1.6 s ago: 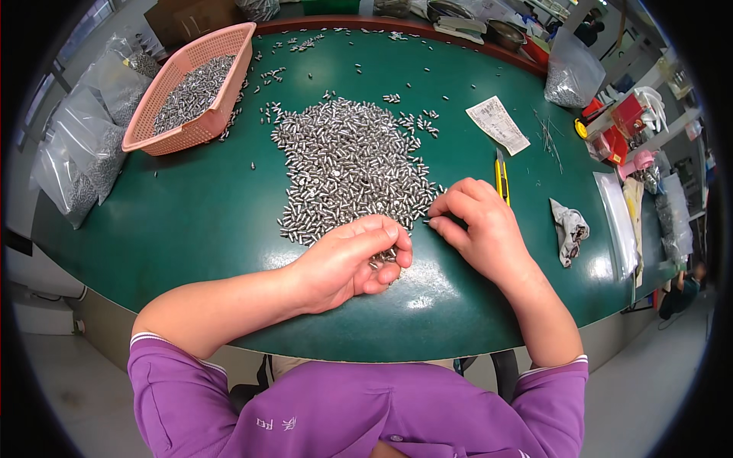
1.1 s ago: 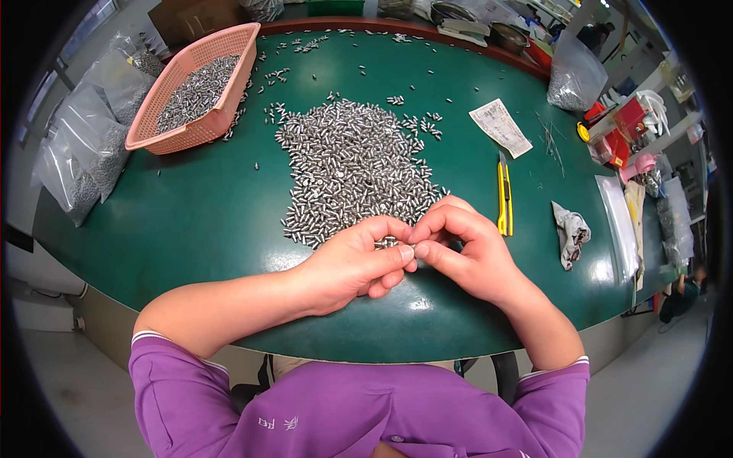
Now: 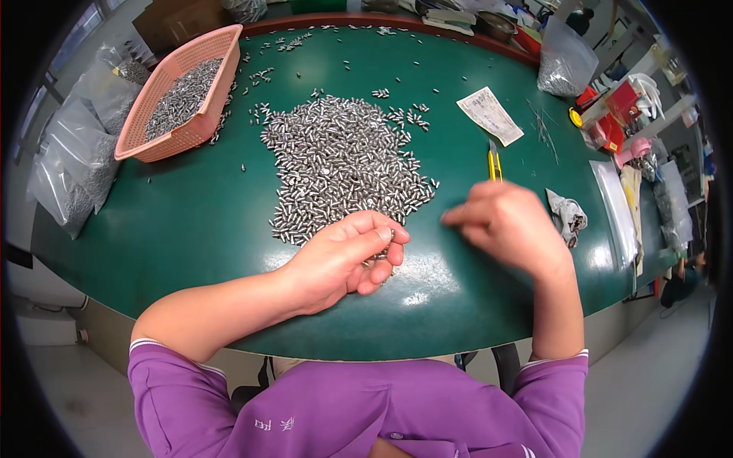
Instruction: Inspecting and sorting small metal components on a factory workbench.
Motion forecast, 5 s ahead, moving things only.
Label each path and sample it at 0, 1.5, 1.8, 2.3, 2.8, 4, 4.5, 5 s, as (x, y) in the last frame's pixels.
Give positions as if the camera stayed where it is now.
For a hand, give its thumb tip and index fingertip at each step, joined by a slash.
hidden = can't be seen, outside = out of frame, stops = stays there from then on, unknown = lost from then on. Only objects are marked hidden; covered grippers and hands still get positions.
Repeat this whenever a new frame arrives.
handful of small metal parts: (378, 254) (377, 258) (377, 258) (379, 258) (377, 257) (372, 237) (377, 250) (374, 256)
right hand: (477, 227)/(461, 218) (492, 208)/(480, 193) (494, 182)/(490, 174) (497, 172)/(487, 167) (485, 187)/(469, 179) (424, 230)/(425, 212) (415, 261)/(407, 247) (405, 261)/(407, 247)

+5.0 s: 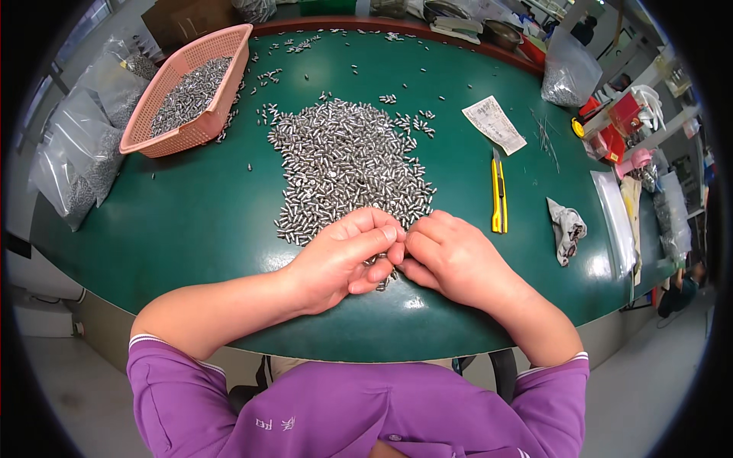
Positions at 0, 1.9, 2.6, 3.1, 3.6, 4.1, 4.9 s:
handful of small metal parts: (378, 259) (395, 316) (391, 314) (380, 289) (362, 278) (355, 288) (372, 308)
left hand: (390, 226)/(400, 235) (426, 296)/(428, 311) (419, 292)/(420, 306) (402, 266)/(411, 272) (381, 254)/(385, 258) (375, 259)/(386, 270) (391, 312)/(396, 304)
right hand: (408, 265)/(410, 251) (351, 148)/(341, 122) (410, 223)/(370, 208) (459, 235)/(458, 224) (439, 252)/(442, 244) (436, 263)/(438, 255) (398, 314)/(399, 307)

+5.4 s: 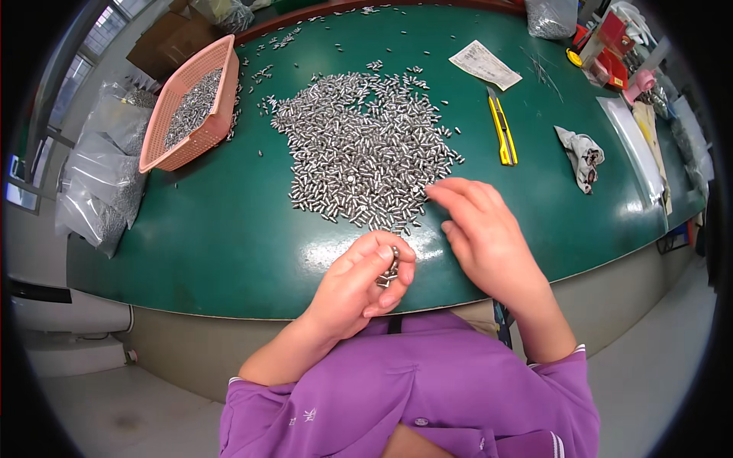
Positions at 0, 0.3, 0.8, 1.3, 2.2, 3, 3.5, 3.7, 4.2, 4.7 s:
handful of small metal parts: (388, 271) (380, 264) (379, 264) (373, 260) (392, 263) (392, 277) (391, 264) (393, 283) (393, 277) (388, 262)
left hand: (386, 246)/(406, 252) (370, 238)/(397, 237) (367, 235)/(394, 239) (359, 235)/(385, 233) (408, 263)/(415, 259) (393, 250)/(409, 256) (407, 266)/(414, 258) (402, 258)/(412, 259) (392, 250)/(410, 259) (405, 262)/(409, 259)
right hand: (453, 224)/(438, 192) (438, 235)/(415, 203) (446, 204)/(414, 173) (455, 243)/(447, 225) (422, 269)/(422, 253) (433, 250)/(434, 240) (421, 265)/(419, 251) (432, 246)/(427, 230) (427, 249)/(432, 240) (427, 255)/(434, 242)

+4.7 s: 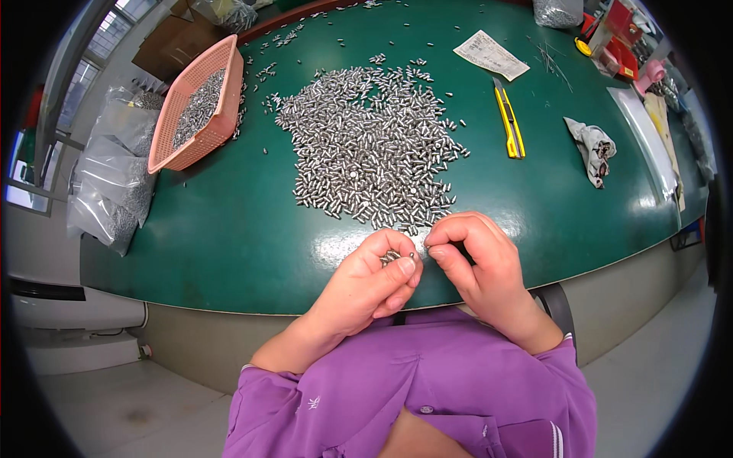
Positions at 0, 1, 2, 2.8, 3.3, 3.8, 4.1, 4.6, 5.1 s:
handful of small metal parts: (392, 259) (396, 275) (392, 254) (395, 273) (394, 254) (395, 269) stops
left hand: (408, 258)/(413, 255) (398, 245)/(412, 258) (406, 253)/(415, 249) (397, 250)/(411, 250) (407, 254)/(415, 246) (393, 246)/(410, 249) (399, 250)/(412, 250) stops
right hand: (432, 252)/(438, 239) (447, 235)/(444, 214) (436, 251)/(436, 240) (441, 238)/(439, 227) (423, 262)/(427, 251) (448, 233)/(444, 217) (442, 237)/(441, 223) (441, 245)/(431, 230) (458, 228)/(457, 217)

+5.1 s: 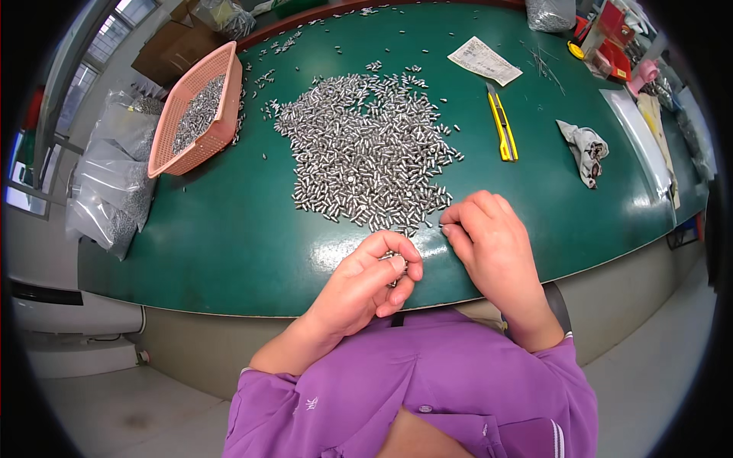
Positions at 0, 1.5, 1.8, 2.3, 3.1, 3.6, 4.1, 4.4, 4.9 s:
yellow utility knife: (500, 121) (500, 121) (500, 121) (499, 118) (511, 301) (440, 293) (436, 292) (434, 289) (512, 157)
handful of small metal parts: (394, 270) (221, 126) hidden hidden hidden hidden hidden hidden hidden
small silver metal part: hidden hidden hidden hidden (403, 273) (403, 275) (404, 277) (404, 276) (385, 244)
left hand: (399, 256)/(411, 253) (215, 105)/(225, 107) (183, 111)/(183, 114) (359, 241)/(354, 236) (393, 277)/(394, 270) (391, 279)/(389, 276) (390, 280)/(388, 279) (392, 281)/(388, 280) (377, 244)/(379, 229)
right hand: (453, 229)/(451, 219) (447, 255)/(444, 232) (441, 260)/(435, 239) (500, 131)/(506, 101) (499, 323)/(500, 298) (465, 330)/(450, 287) (469, 330)/(446, 287) (477, 326)/(445, 286) (518, 202)/(508, 168)

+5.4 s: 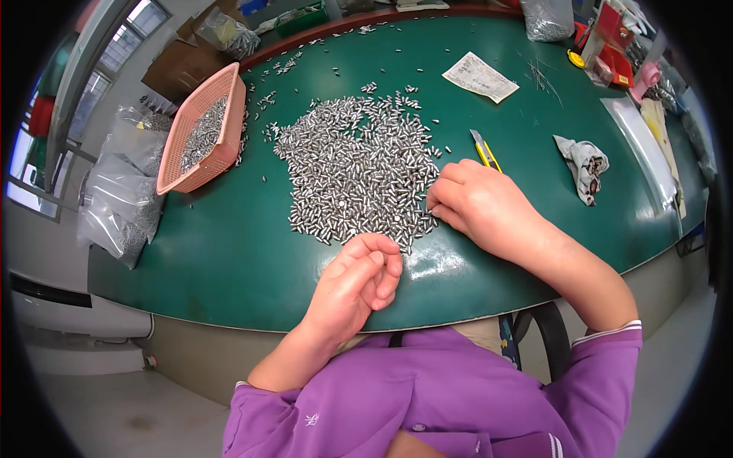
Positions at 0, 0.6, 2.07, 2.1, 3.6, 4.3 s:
left hand: (376, 251)/(392, 245) (401, 253)/(402, 244) (391, 249)/(404, 242) (390, 249)/(404, 241) (222, 238)/(227, 238) (226, 237)/(221, 242)
right hand: (440, 214)/(440, 206) (412, 249)/(405, 240) (433, 238)/(428, 229) (433, 239)/(429, 230) (434, 224)/(427, 218) (430, 223)/(427, 213)

